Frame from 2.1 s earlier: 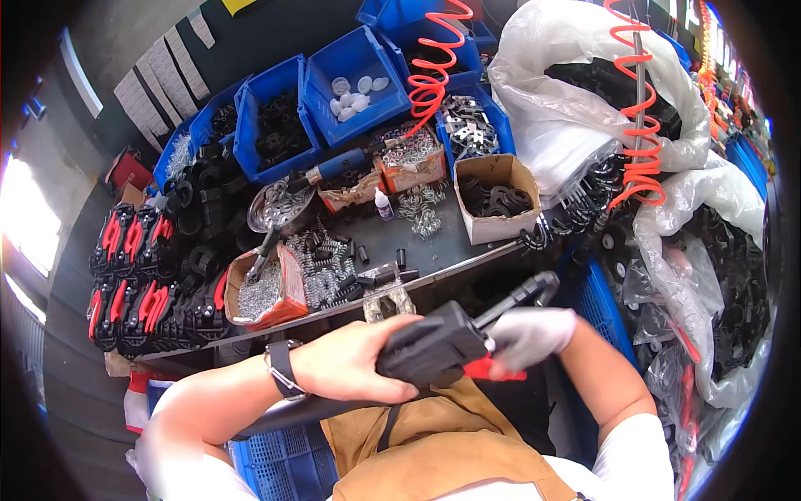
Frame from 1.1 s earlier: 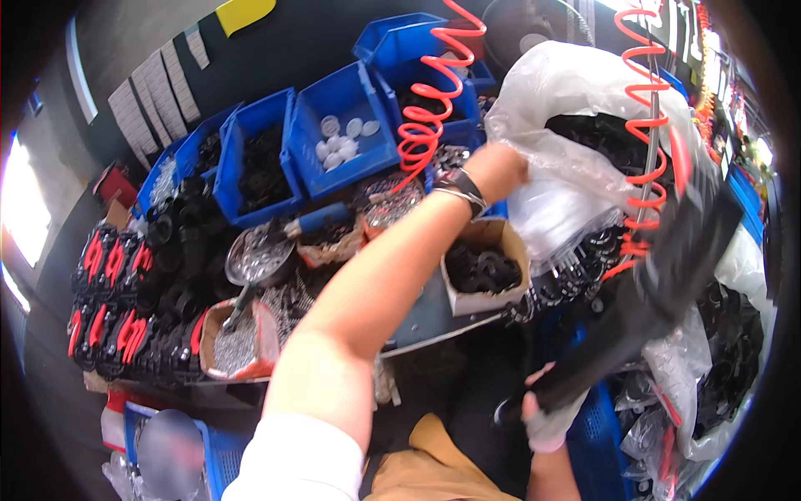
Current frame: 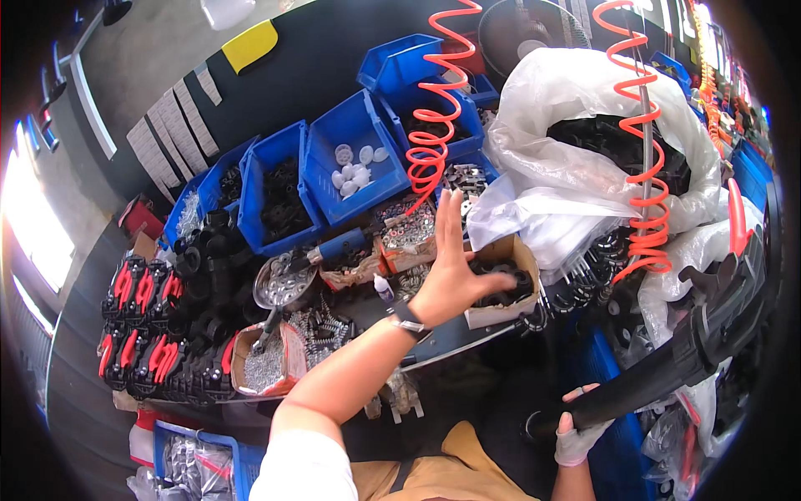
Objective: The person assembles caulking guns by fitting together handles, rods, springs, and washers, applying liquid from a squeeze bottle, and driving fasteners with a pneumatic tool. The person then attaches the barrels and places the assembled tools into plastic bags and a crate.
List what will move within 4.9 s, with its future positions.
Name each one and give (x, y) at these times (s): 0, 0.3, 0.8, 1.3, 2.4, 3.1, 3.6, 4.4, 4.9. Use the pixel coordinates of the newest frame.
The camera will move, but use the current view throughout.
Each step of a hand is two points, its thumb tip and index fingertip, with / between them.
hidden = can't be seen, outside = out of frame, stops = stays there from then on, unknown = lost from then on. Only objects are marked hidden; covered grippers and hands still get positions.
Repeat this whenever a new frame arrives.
black caulking gun with long barrel: (688, 351) (708, 374) (683, 329) (603, 346) (402, 264) hidden outside outside outside
clear plastic bag: (526, 215) (562, 227) (562, 244) (584, 297) (393, 233) outside outside outside outside
left hand: (513, 285)/(456, 191) (507, 238)/(515, 231) (514, 219)/(555, 174) (588, 484)/(617, 496) (355, 445)/(328, 374) outside outside outside (220, 387)/(210, 386)
right hand: (558, 420)/(607, 387) (569, 464)/(606, 415) outside/(620, 471) outside/(606, 478) (483, 433)/(468, 397) outside/(224, 500) outside/(221, 492) outside (313, 499)/(307, 492)

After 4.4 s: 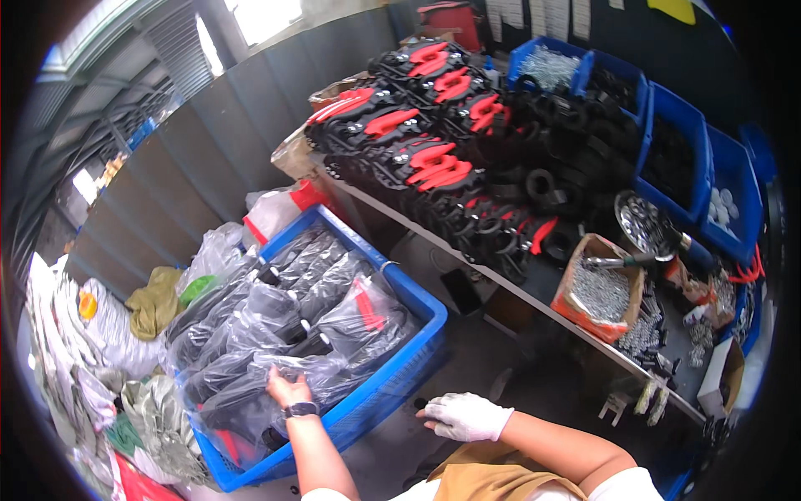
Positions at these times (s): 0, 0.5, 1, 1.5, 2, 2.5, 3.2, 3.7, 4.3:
black caulking gun with long barrel: (263, 395) (312, 396) (312, 396) (312, 396) (312, 396) (312, 396) (312, 396) hidden hidden
clear plastic bag: (254, 401) (302, 404) (302, 404) (302, 404) (302, 404) (302, 404) (302, 404) hidden hidden
black gun handle with red trigger: (501, 244) (493, 238) (529, 178) (648, 368) (641, 378) (647, 364) (654, 375) (655, 377) (654, 384)
left hand: (270, 363)/(275, 361) (503, 256)/(492, 245) (573, 208)/(510, 146) (638, 399)/(664, 357) (652, 398)/(648, 367) (657, 387)/(652, 357) (661, 390)/(660, 367) (666, 380)/(667, 369) (661, 395)/(667, 383)
right hand: (429, 427)/(423, 415) (501, 446)/(494, 430) (581, 441)/(581, 434) (674, 359)/(681, 352) (666, 395)/(682, 382) (694, 349)/(697, 349) (678, 385)/(685, 386) (763, 298)/(761, 300) (764, 290)/(764, 289)

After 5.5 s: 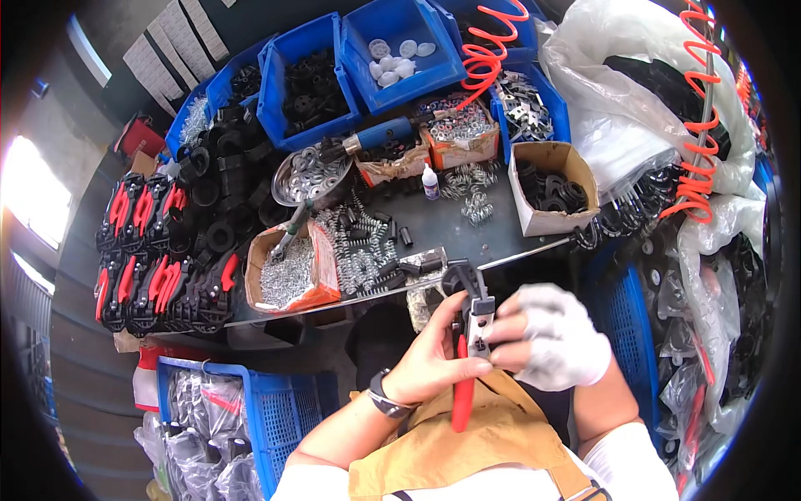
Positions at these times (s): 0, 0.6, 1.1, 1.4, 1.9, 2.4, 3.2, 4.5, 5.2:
black gun handle with red trigger: (471, 319) (485, 346) (460, 306) (464, 303) (508, 277) (475, 253) (252, 243) (263, 286) (354, 182)
silver metal locking plate: (479, 336) (485, 350) (456, 319) (463, 314) (508, 284) (481, 263) (267, 274) hidden hidden
long steel rod with hooked end: hidden hidden hidden (594, 227) (596, 289) (545, 343) (356, 321) (320, 368) (428, 353)
left hand: (486, 372)/(473, 290) (483, 363)/(492, 321) (459, 333)/(471, 288) (465, 328)/(477, 285) (513, 296)/(515, 257) (482, 276)/(474, 235) (260, 290)/(238, 241) (283, 327)/(244, 291) (363, 253)/(330, 181)
right hand: (499, 371)/(496, 351) (507, 355)/(497, 327) (602, 242)/(608, 238) (596, 249)/(601, 248) (604, 370)/(598, 371) (602, 429)/(605, 421) (440, 362)/(432, 358) (373, 118)/(377, 124) (508, 147)/(492, 118)

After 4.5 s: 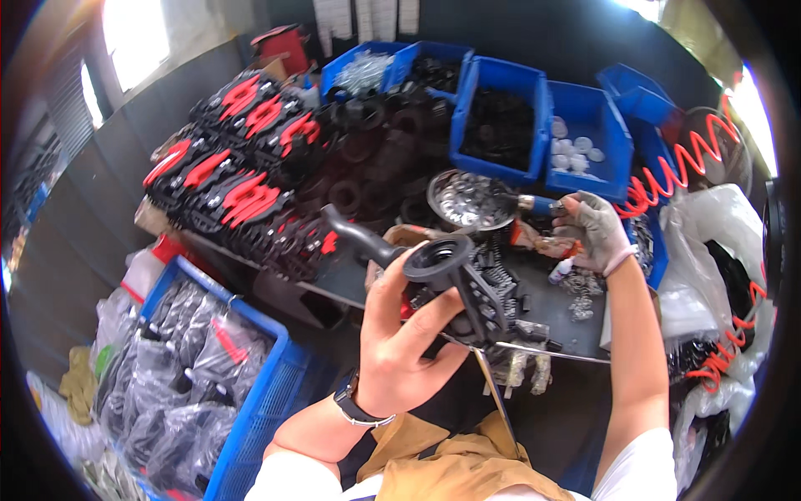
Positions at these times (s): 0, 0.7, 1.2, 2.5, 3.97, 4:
black gun handle with red trigger: (448, 291) (581, 257) (672, 297) (523, 382) (534, 384) (534, 384)
long steel rod with hooked end: (494, 395) (590, 406) (649, 440) hidden hidden hidden
black plastic ring cap: hidden hidden hidden hidden (399, 198) (409, 214)
left hand: (451, 339)/(459, 293) (578, 318)/(621, 267) (658, 362)/(705, 347) (512, 434)/(540, 427) (374, 190)/(390, 174) (384, 211)/(401, 188)
right hand: (568, 199)/(564, 204) (672, 296)/(672, 273) (696, 336)/(716, 329) (528, 290)/(528, 287) (644, 328)/(652, 333) (648, 328)/(658, 334)

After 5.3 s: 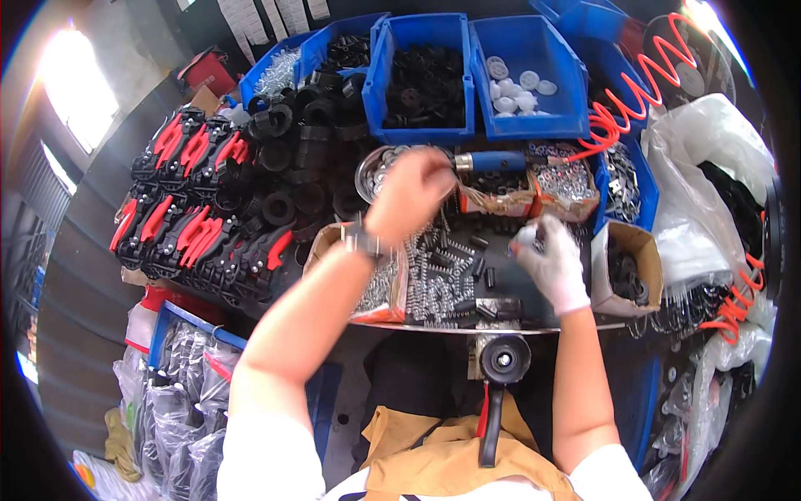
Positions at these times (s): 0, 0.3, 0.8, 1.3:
small white squeeze bottle: (533, 242) (530, 282) (556, 274) (553, 348)
black plastic plunger disc: hidden hidden (387, 73) (500, 365)
left hand: (452, 180)/(446, 165) (440, 105)/(419, 100) (390, 68)/(385, 62) (501, 387)/(485, 333)
right hand: (517, 251)/(534, 230) (522, 295)/(533, 274) (545, 286)/(557, 266) (561, 334)/(565, 327)

